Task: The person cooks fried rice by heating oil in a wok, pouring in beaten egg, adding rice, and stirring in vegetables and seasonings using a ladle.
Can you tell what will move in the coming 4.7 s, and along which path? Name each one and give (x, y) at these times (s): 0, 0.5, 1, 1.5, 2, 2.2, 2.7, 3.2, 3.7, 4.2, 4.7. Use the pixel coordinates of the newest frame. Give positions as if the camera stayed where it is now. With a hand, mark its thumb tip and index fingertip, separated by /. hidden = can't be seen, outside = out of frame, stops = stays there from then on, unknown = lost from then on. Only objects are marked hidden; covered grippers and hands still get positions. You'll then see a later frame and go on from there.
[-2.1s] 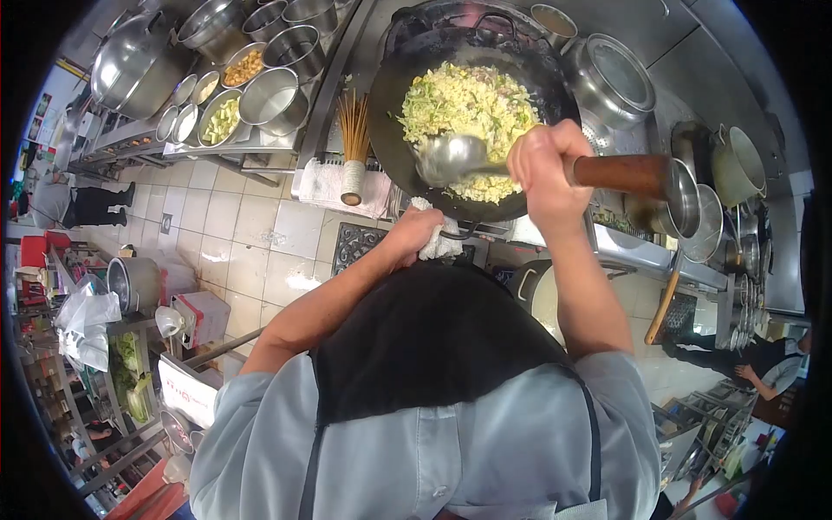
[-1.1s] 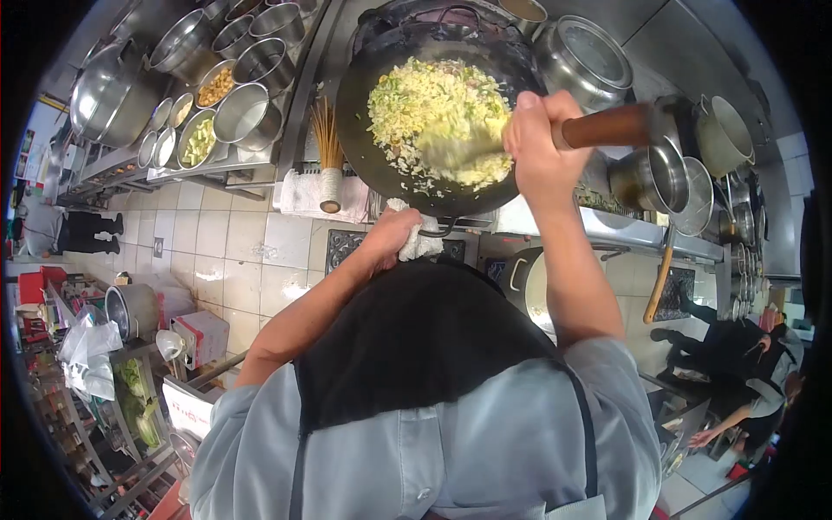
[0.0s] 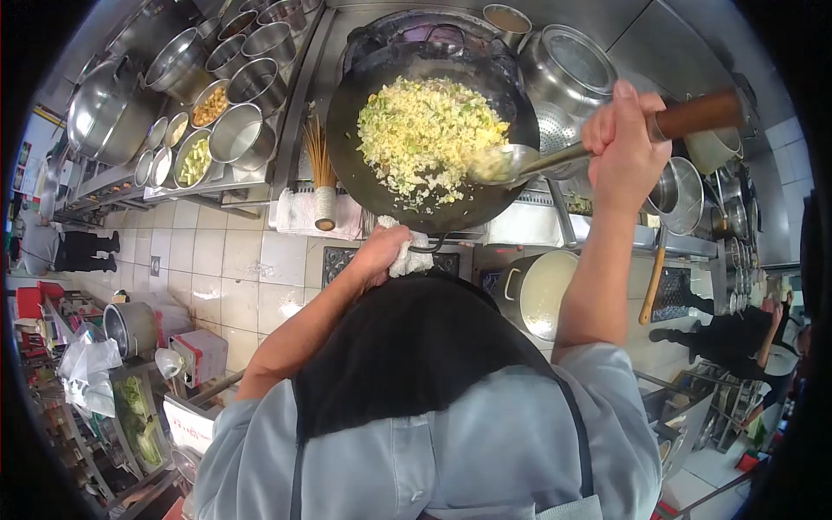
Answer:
black wok: (433, 136) (431, 136) (431, 135) (425, 137) (427, 134) (429, 134) (426, 135) (421, 137) (429, 142) (427, 135) (429, 111)
steel ladle with wooden handle: (582, 148) (510, 102) (575, 124) (488, 97) (496, 53) (522, 73) (491, 55) (456, 56) (437, 138) (520, 138) (529, 93)
white cloth: (408, 253) (409, 252) (408, 251) (407, 251) (408, 250) (406, 250) (405, 251) (405, 251) (410, 250) (411, 253) (427, 200)
left hand: (412, 230)/(420, 236) (411, 233)/(416, 239) (413, 232)/(419, 239) (411, 230)/(416, 238) (410, 232)/(418, 233) (409, 235)/(416, 226) (409, 232)/(418, 232) (410, 231)/(417, 235) (408, 232)/(412, 228) (413, 235)/(427, 235) (414, 166)/(424, 165)
right hand: (614, 85)/(617, 116) (534, 37)/(536, 60) (615, 73)/(614, 98) (470, 31)/(488, 60) outside/(507, 15) outside/(541, 12) (503, 3)/(509, 25) outside/(452, 20) (404, 101)/(424, 123) (546, 93)/(553, 121) (573, 40)/(577, 60)

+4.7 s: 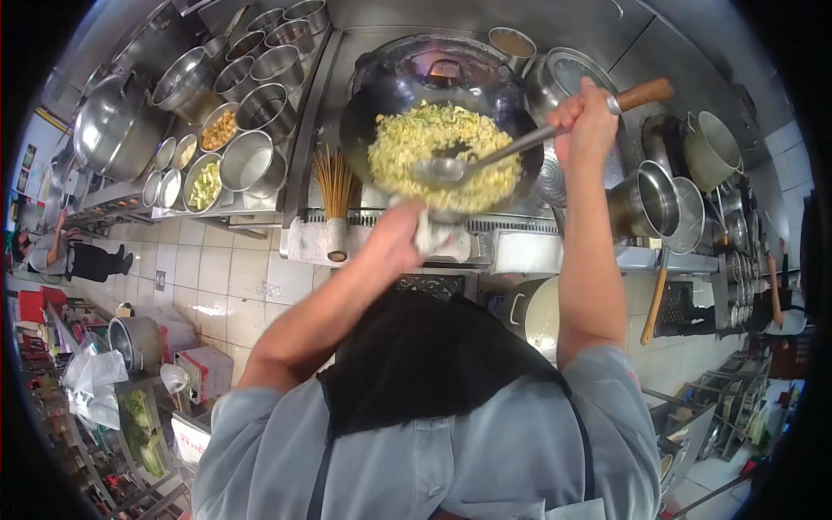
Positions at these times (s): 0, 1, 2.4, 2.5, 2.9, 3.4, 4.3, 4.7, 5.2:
black wok: (441, 148) (435, 94) (441, 121) (435, 121) (435, 94) (426, 92) (440, 157) (442, 173) (440, 170)
steel ladle with wooden handle: (539, 135) (483, 214) (471, 149) (471, 149) (534, 155) (505, 145) (524, 226) (621, 230) (492, 169)
white cloth: (438, 237) (426, 174) (418, 227) (414, 225) (420, 181) (415, 182) (431, 270) (426, 281) (425, 281)
left hand: (426, 204)/(435, 202) (426, 154)/(430, 154) (422, 206)/(425, 197) (418, 205)/(421, 192) (412, 148)/(418, 163) (405, 159)/(424, 163) (431, 252)/(440, 247) (428, 263)/(435, 260) (427, 270)/(427, 258)
right hand: (583, 81)/(586, 101) (504, 289)/(495, 282) (497, 208)/(501, 173) (501, 214)/(506, 176) (551, 215)/(558, 189) (525, 189)/(518, 183) (544, 245)/(550, 214) (690, 202)/(676, 209) (516, 124)/(519, 153)

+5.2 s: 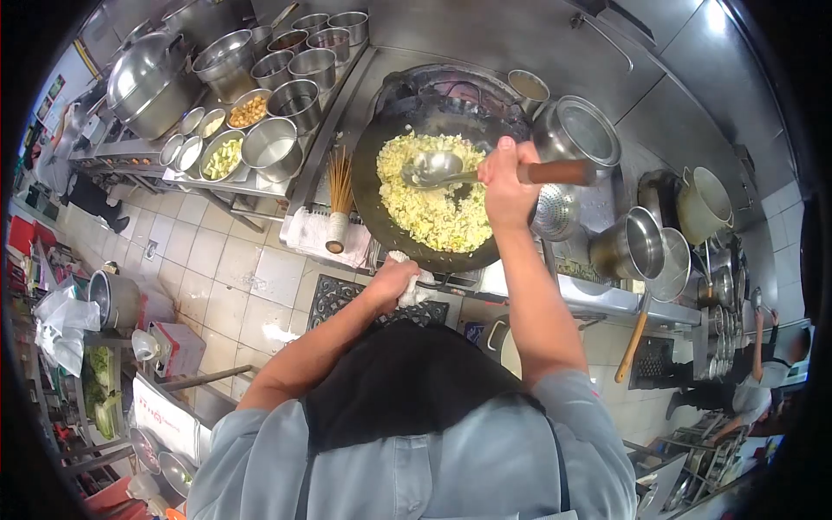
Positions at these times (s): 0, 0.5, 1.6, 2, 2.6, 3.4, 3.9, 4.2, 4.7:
steel ladle with wooden handle: (491, 173) (512, 145) (464, 183) (462, 213) (513, 218) (484, 191) (524, 214) (526, 217) (525, 185)
right hand: (516, 137)/(516, 162) (541, 90)/(540, 113) (463, 141)/(470, 170) (463, 170)/(472, 199) (513, 167)/(518, 199) (486, 138)/(488, 165) (521, 178)/(526, 202) (528, 169)/(530, 193) (541, 122)/(541, 150)

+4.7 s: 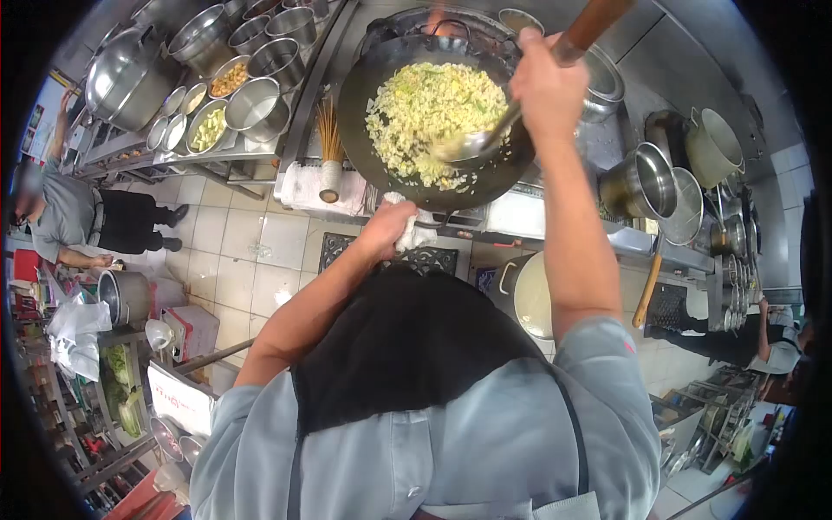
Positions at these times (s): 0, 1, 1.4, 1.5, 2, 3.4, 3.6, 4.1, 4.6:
black wok: (437, 122) (438, 119) (434, 120) (436, 120) (432, 118) (440, 117) (445, 94) (443, 53) (431, 45)
steel ladle with wooden handle: (520, 101) (527, 85) (496, 57) (515, 44) (465, 55) (498, 183) (489, 159) (499, 84) (444, 73)
white cloth: (411, 227) (406, 224) (405, 226) (405, 227) (407, 223) (424, 225) (423, 186) (419, 125) (402, 143)
left hand: (414, 210)/(422, 210) (412, 204)/(420, 206) (410, 209)/(410, 200) (409, 208)/(414, 204) (410, 203)/(416, 198) (424, 202)/(436, 202) (420, 162)/(433, 162) (419, 102)/(426, 107) (398, 112)/(410, 126)
right hand: (530, 34)/(534, 63) (557, 36)/(559, 55) (499, 4)/(504, 18) outside/(528, 12) (467, 8)/(475, 25) (499, 211)/(500, 188) (509, 180)/(495, 160) (513, 143)/(526, 116) (450, 123)/(461, 103)

